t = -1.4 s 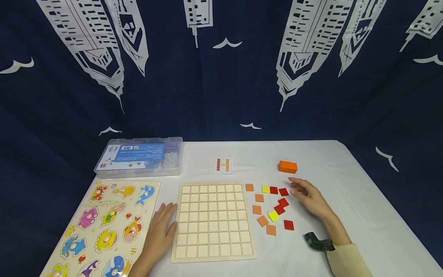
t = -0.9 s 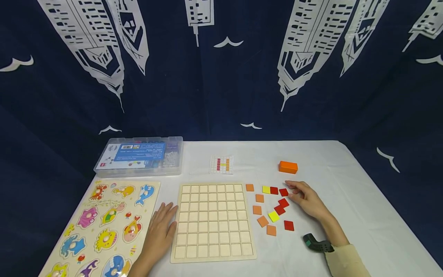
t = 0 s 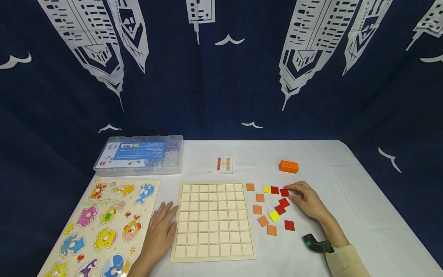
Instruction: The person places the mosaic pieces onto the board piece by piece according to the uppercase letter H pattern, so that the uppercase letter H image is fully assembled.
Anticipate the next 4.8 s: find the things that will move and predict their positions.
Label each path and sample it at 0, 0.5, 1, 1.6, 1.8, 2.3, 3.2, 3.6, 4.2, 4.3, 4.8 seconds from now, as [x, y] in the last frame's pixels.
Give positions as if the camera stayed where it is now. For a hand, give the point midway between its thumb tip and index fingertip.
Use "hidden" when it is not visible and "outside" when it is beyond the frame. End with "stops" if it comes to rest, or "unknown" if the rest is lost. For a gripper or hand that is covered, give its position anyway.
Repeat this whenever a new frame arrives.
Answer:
red square mosaic tile: [284, 192] [288, 187] [274, 181] [232, 181] [217, 185] [206, 193] [203, 196] stops
right hand: [292, 192] [295, 187] [281, 181] [239, 182] [224, 185] [212, 193] [224, 190] [254, 186] [283, 186] stops

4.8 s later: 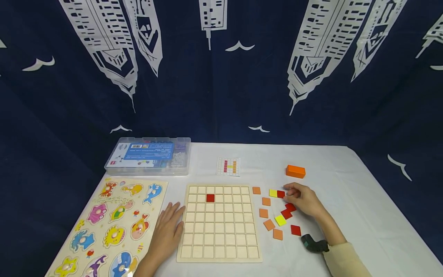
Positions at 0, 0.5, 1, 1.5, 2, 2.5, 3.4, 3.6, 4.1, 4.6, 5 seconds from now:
red square mosaic tile: [281, 194] [281, 194] [281, 194] [281, 192] [282, 188] [267, 184] [215, 197] [212, 201] [210, 205] stops
right hand: [289, 193] [287, 194] [287, 195] [288, 194] [289, 190] [274, 186] [222, 199] [219, 203] [217, 206] [216, 207] [220, 204]

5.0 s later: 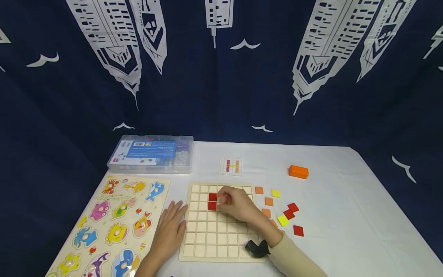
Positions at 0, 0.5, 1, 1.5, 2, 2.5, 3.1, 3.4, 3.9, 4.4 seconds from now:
red square mosaic tile: [298, 230] [298, 230] [298, 230] [298, 230] [298, 230] [298, 230] [299, 229] [299, 228] [301, 217] [281, 203]
right hand: [223, 203] [265, 204] [303, 211] [307, 216] [307, 223] [305, 226] [304, 231] [305, 230] [307, 220] [287, 205]

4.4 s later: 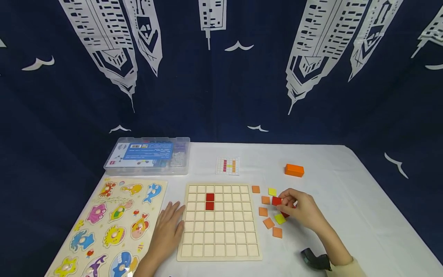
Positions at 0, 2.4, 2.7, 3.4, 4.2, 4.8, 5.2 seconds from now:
red square mosaic tile: [277, 201] [209, 216] stops
right hand: [283, 203] [236, 211] [259, 207] [292, 201] [297, 206] stops

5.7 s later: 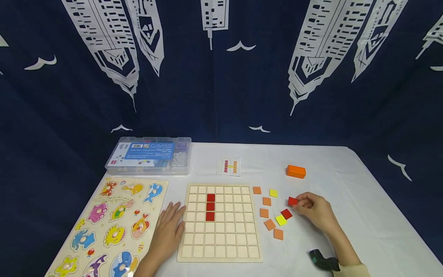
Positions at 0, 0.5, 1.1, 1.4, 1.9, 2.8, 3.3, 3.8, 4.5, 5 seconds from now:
red square mosaic tile: [293, 202] [267, 202] [226, 217] [212, 225] stops
right hand: [300, 204] [275, 204] [233, 219] [220, 227] [218, 228] [238, 219] [277, 210] [293, 206] [294, 210] [292, 212]

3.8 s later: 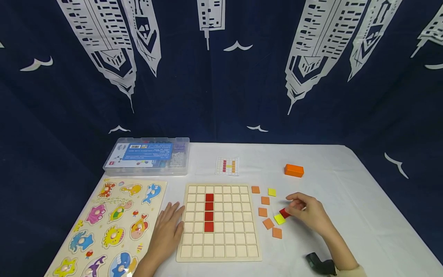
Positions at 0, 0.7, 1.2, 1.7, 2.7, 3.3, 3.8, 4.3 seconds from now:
red square mosaic tile: [284, 213] [284, 213] [284, 213] [284, 212] [286, 211] [284, 205] [254, 209] [218, 228]
right hand: [291, 204] [292, 208] [290, 210] [289, 212] [292, 213] [290, 207] [260, 212] [225, 230]

